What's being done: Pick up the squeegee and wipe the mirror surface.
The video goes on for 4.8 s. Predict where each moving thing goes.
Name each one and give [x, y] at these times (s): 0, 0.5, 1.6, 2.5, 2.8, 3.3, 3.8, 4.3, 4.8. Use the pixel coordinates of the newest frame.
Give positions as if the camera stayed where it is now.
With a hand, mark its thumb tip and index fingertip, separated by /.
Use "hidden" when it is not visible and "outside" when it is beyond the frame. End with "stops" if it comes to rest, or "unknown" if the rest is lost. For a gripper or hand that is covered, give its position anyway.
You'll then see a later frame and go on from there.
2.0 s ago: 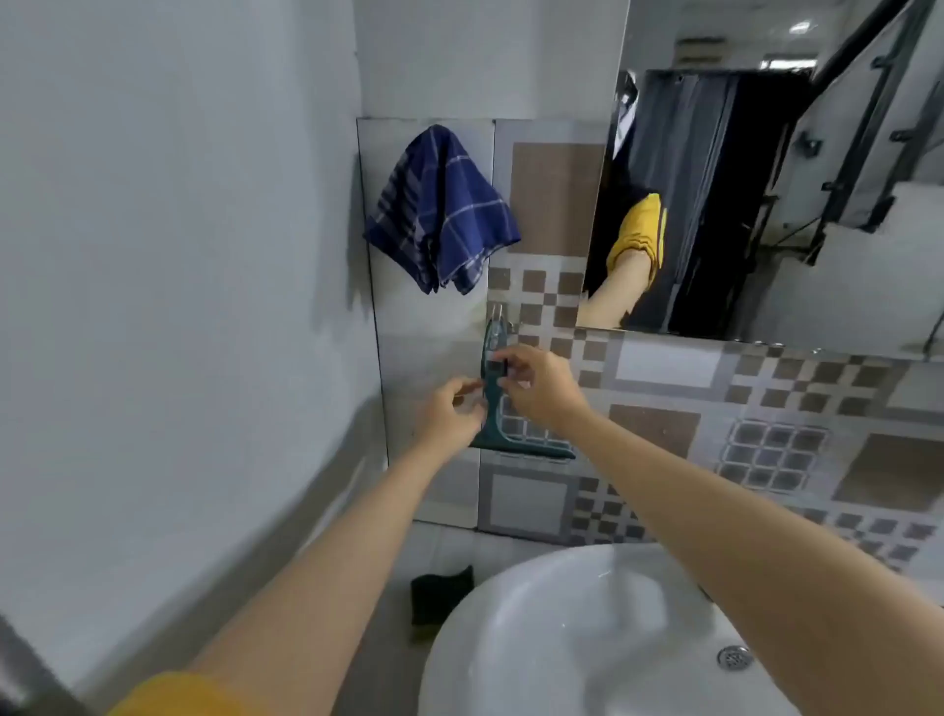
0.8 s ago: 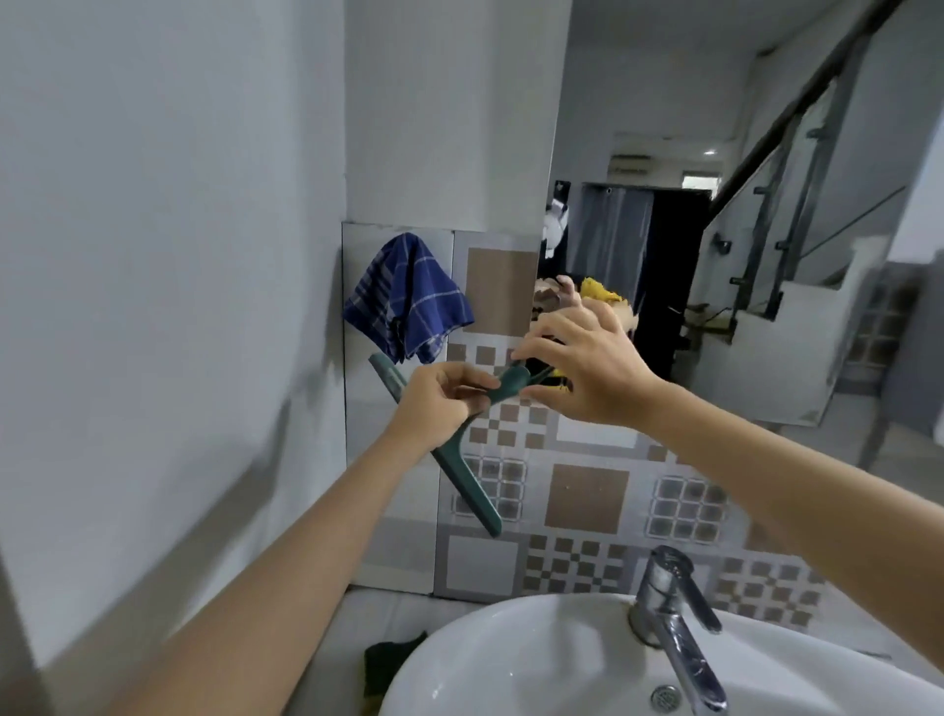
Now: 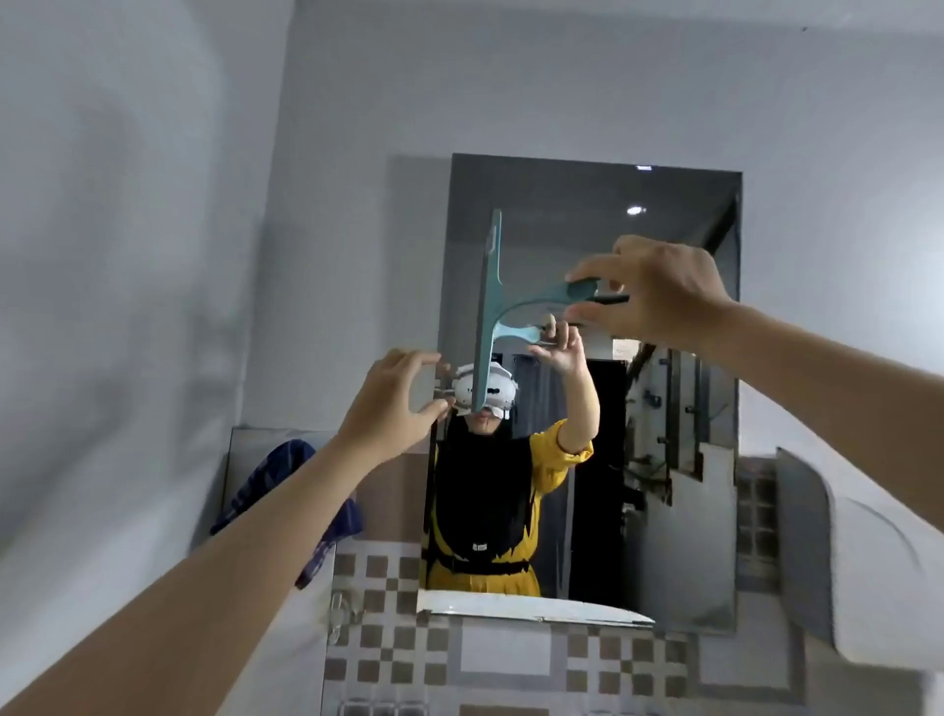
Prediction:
teal squeegee: [513, 300] [469, 212] [611, 222] [709, 228] [725, 245] [694, 262] [584, 275] [492, 282] [517, 293]
left hand: [444, 405]/[436, 357] [437, 412]/[435, 332] [439, 412]/[438, 332] [435, 418]/[439, 333] [434, 419]/[439, 332] [438, 417]/[440, 334] [439, 413]/[438, 333] [440, 412]/[435, 332] [440, 412]/[436, 341]
right hand: [567, 310]/[570, 278] [507, 204]/[502, 181] [661, 231]/[662, 214] [762, 248]/[767, 239] [764, 273]/[774, 266] [681, 278]/[692, 285] [569, 286]/[576, 298] [481, 299]/[493, 308] [522, 332]/[541, 323]

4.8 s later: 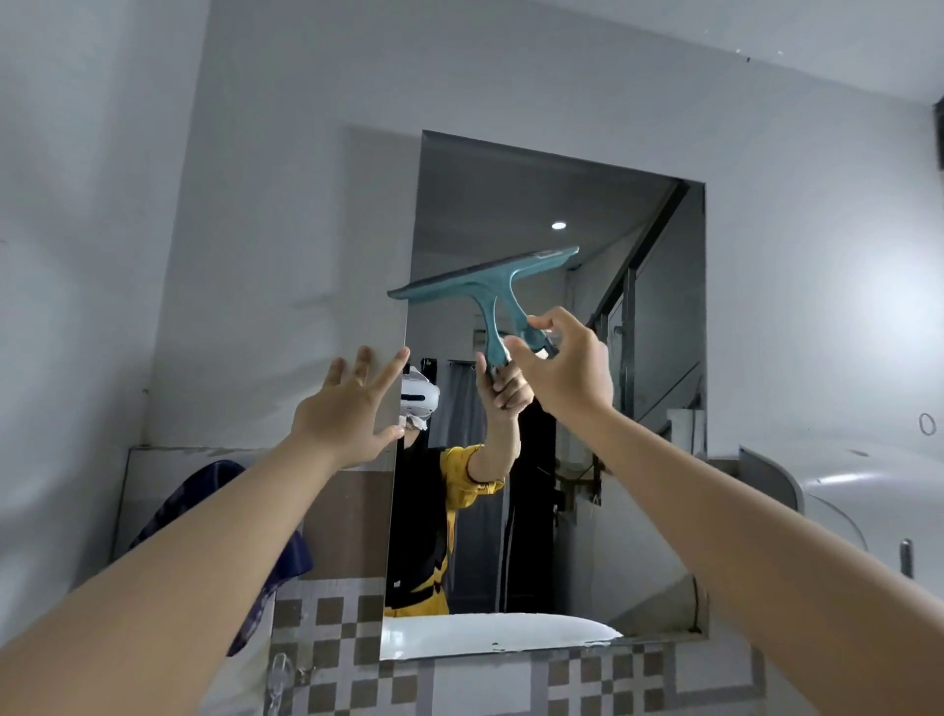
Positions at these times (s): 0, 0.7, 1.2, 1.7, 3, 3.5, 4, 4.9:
teal squeegee: [504, 289] [645, 318] [675, 343] [661, 357] [491, 381] [516, 387] [628, 411] [671, 454]
left hand: [408, 425]/[404, 343] [415, 460]/[413, 364] [414, 459]/[415, 365] [418, 457]/[411, 368] [398, 517]/[397, 436] [396, 532]/[394, 443] stops
right hand: [510, 333]/[529, 324] [679, 359]/[686, 346] [694, 389]/[703, 384] [656, 380]/[665, 387] [489, 441]/[509, 431] [545, 447]/[560, 424] [663, 470]/[673, 448] [670, 494]/[684, 501]

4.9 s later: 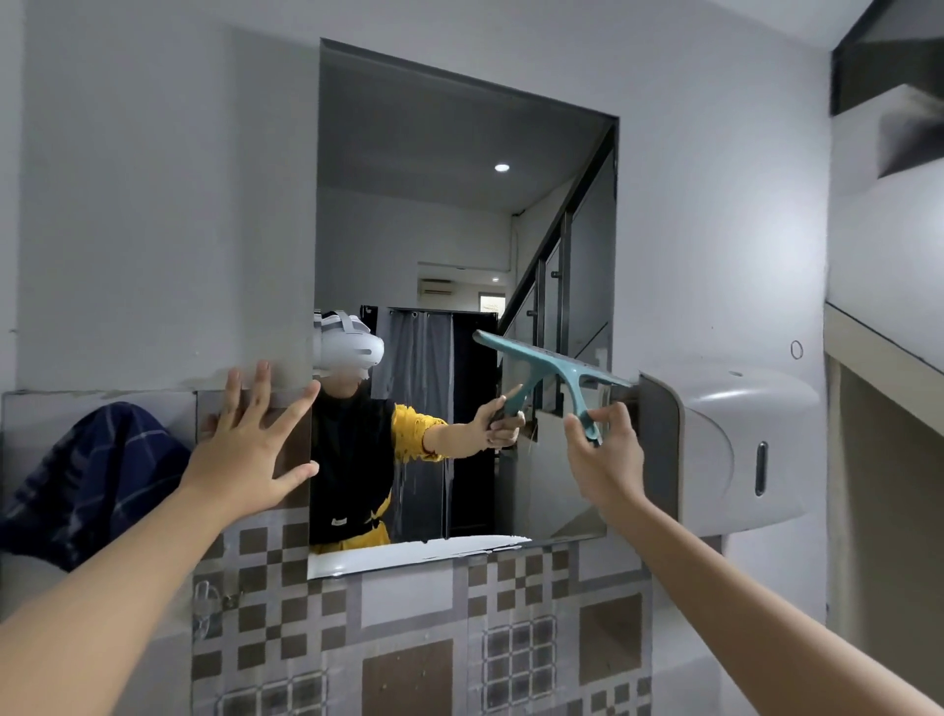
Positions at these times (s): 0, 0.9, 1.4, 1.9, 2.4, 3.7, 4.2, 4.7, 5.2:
teal squeegee: [572, 378] [397, 408] [407, 407] [434, 405] [474, 417] [546, 462] [444, 471] [404, 487] [425, 488]
left hand: [320, 462]/[310, 380] [326, 539]/[312, 444] [321, 529]/[307, 442] [320, 528]/[307, 443] [326, 523]/[308, 444] [320, 530]/[308, 445] [313, 550]/[305, 474] [316, 569]/[304, 480] [312, 574]/[305, 493]
right hand: [570, 413]/[582, 418] [364, 442]/[383, 450] [401, 478]/[419, 467] [462, 470]/[476, 443] [509, 478]/[517, 450] [532, 493]/[542, 504] [405, 496]/[422, 510] [365, 543]/[386, 547] [427, 572]/[442, 554]

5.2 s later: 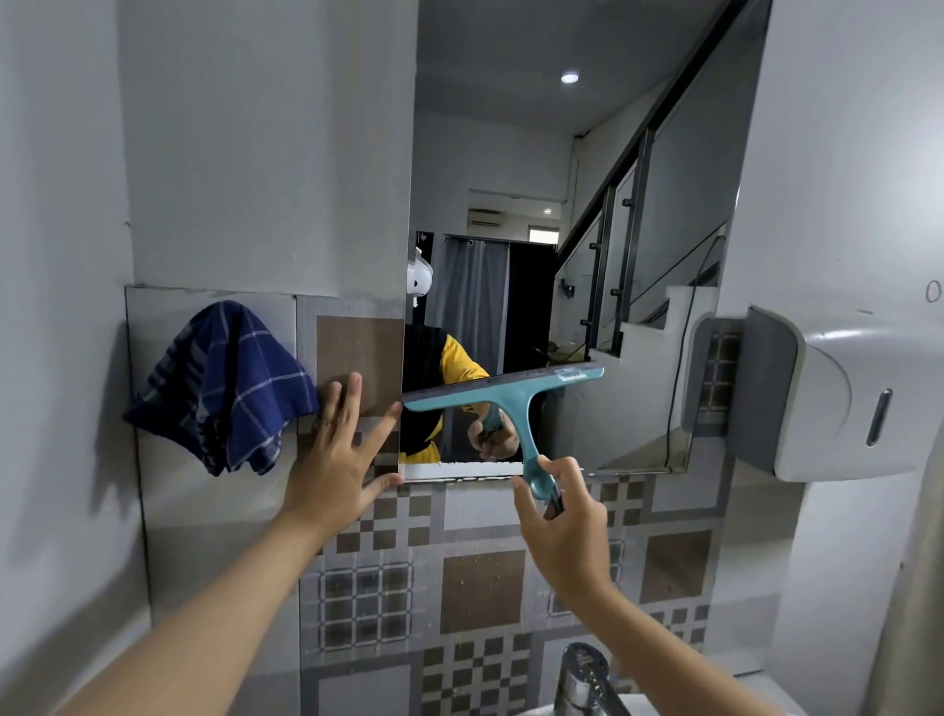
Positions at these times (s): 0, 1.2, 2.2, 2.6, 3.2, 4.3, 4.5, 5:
teal squeegee: [516, 407] [618, 448] [634, 481] [588, 484] [488, 493] [456, 591] [427, 612] [356, 631]
left hand: [402, 479]/[395, 404] [405, 476]/[394, 407] [404, 476]/[393, 405] [399, 478]/[392, 404] [363, 493]/[376, 404] [445, 582]/[458, 543] [451, 639]/[469, 621] [367, 626]/[383, 585]
right hand: [517, 487]/[533, 472] [652, 525]/[666, 505] [631, 525]/[637, 534] [571, 521]/[578, 534] [453, 535]/[460, 549] [496, 677]/[499, 627] [509, 696]/[498, 630] [419, 546]/[427, 442]

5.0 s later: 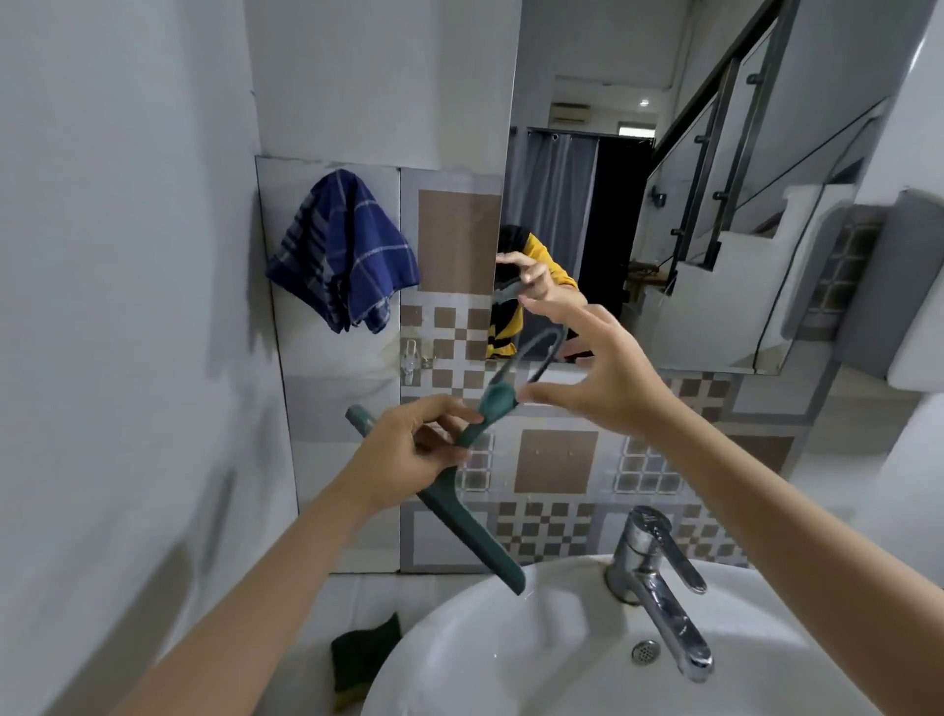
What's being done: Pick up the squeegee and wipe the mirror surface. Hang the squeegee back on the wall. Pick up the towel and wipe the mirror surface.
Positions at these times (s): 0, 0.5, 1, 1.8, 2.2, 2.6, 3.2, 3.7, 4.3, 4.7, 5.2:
teal squeegee: [453, 465] [406, 463] [410, 483] [410, 455] stops
blue plaid towel: [342, 250] [342, 250] [342, 250] [360, 259] [365, 251] [358, 251] [616, 289] [751, 329] [823, 287] [886, 311] [834, 243]
left hand: [466, 456]/[482, 424] [413, 450]/[408, 400] [415, 473]/[406, 427] [319, 188]/[335, 189] [321, 196]/[329, 165] [327, 164]/[347, 131] [609, 281]/[595, 286] [810, 318]/[770, 240] [865, 208]/[879, 177] [885, 205]/outside [860, 109]/[919, 121]
right hand: [515, 393]/[524, 307] [411, 360]/[421, 328] [412, 391]/[418, 362] [367, 190]/[372, 185] [352, 169]/[340, 148] [365, 133]/[363, 115] [637, 163]/[684, 142] [808, 252]/[804, 202] [908, 224]/[935, 193] outside outside/[943, 180]

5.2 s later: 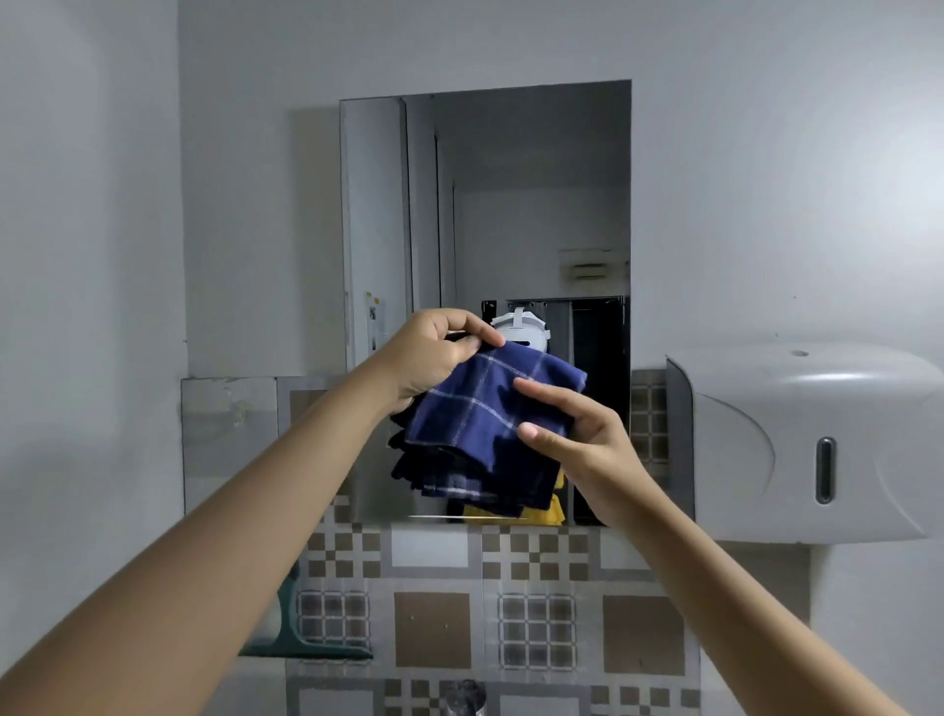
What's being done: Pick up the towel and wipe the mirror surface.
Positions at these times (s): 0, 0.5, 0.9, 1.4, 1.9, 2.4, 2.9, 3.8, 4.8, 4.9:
blue plaid towel: [484, 425] [557, 209] [574, 121] [411, 120] [380, 166] [581, 173] [585, 222] [354, 242] [598, 259] [603, 270]
left hand: [477, 337]/[500, 345] [426, 282]/[392, 232] [382, 339]/[345, 232] [370, 356]/[347, 238] [369, 354]/[342, 242] [376, 354]/[343, 245] [377, 353]/[342, 262] [362, 390]/[341, 309] [371, 418]/[339, 322] [373, 416]/[337, 324]
right hand: [516, 425]/[512, 384] [557, 191]/[572, 141] [547, 127]/[575, 52] [378, 129]/[371, 61] [367, 194]/[345, 140] [560, 189]/[586, 128] [553, 227]/[597, 181] [339, 267]/[331, 214] [577, 275]/[616, 228] [574, 276]/[624, 235]

